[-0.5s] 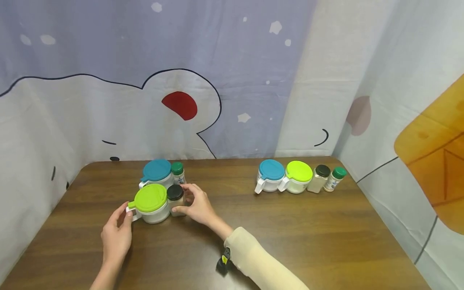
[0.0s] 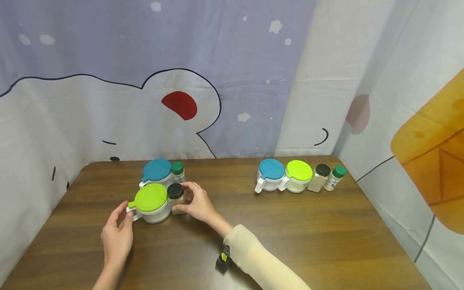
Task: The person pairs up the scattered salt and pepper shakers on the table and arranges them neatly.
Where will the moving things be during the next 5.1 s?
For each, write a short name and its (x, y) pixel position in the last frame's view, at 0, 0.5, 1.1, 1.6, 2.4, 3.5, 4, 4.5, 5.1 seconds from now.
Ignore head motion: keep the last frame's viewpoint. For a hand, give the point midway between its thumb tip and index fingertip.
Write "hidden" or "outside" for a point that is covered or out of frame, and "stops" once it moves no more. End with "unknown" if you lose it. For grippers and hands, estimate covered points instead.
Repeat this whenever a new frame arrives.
left hand: (127, 204) (128, 201) (139, 200) (159, 197) (193, 197) (213, 184) (227, 184) (238, 183) (246, 182)
right hand: (174, 196) (178, 195) (187, 192) (196, 188) (210, 186) (228, 181) (241, 178) (251, 177) (261, 177)

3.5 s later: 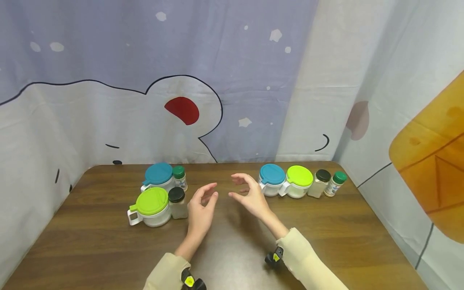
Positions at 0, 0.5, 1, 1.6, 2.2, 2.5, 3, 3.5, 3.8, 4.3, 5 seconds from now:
left hand: (214, 187) (227, 187) (238, 187) (246, 185) (251, 185) stops
right hand: (229, 185) (241, 182) (251, 181) (262, 181) (272, 179) (276, 178) (284, 176) (293, 176) (297, 177) (307, 174) (323, 173)

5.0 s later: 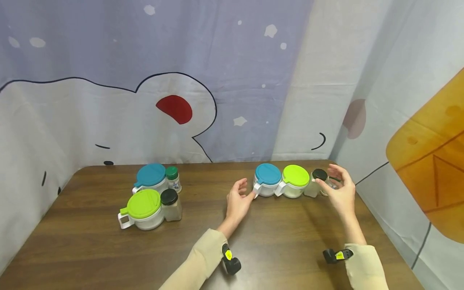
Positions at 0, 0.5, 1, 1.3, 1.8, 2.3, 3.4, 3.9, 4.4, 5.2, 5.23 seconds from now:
white seasoning pot with blue lid: (267, 180) (267, 180) (267, 180) (267, 180) (268, 180) (266, 180) (264, 183) (264, 183) (262, 184) stops
right hand: (319, 173) (326, 174) (332, 174) (332, 174) (334, 177) (332, 177) (329, 179) (332, 179) stops

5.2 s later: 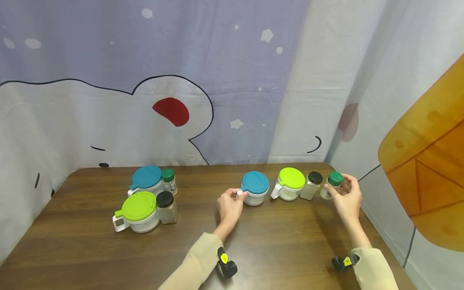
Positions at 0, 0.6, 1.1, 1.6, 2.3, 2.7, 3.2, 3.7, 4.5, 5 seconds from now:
white seasoning pot with blue lid: (254, 188) (251, 187) (249, 186) (244, 186) (240, 187) (237, 187) (231, 187) (227, 187) (224, 186) (222, 186)
small labeled shaker with green cap: (331, 185) (327, 187) (321, 191) (311, 192) (301, 194) (295, 194) (289, 195) (282, 196) (272, 194) (264, 191)
left hand: (242, 191) (238, 190) (235, 189) (231, 189) (226, 191) (223, 191) (218, 192) (214, 192) (211, 191) (209, 190)
right hand: (328, 180) (325, 181) (319, 184) (310, 186) (299, 187) (293, 188) (287, 189) (280, 189) (270, 188) (263, 185)

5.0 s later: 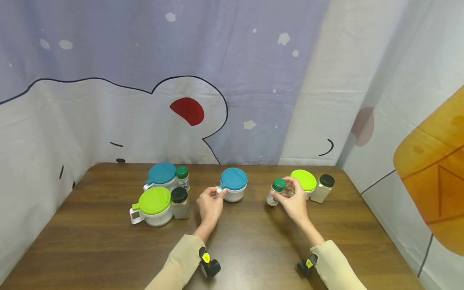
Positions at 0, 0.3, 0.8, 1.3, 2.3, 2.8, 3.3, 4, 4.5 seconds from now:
small labeled shaker with green cap: (276, 192) (271, 190) (266, 188) (264, 187) (256, 184) (254, 183) stops
right hand: (274, 185) (269, 184) (265, 183) (262, 182) (253, 179) (251, 178) stops

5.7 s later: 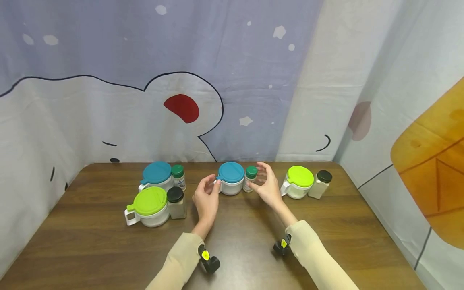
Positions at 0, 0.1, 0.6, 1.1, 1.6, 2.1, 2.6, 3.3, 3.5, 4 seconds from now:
left hand: (215, 177) (215, 177) (221, 178) (231, 181) (241, 185) (249, 189) (256, 190) (262, 188) (262, 187) (267, 186)
right hand: (250, 173) (250, 173) (255, 174) (261, 178) (269, 179) (278, 182) (286, 182) (299, 181) (302, 181) (312, 180)

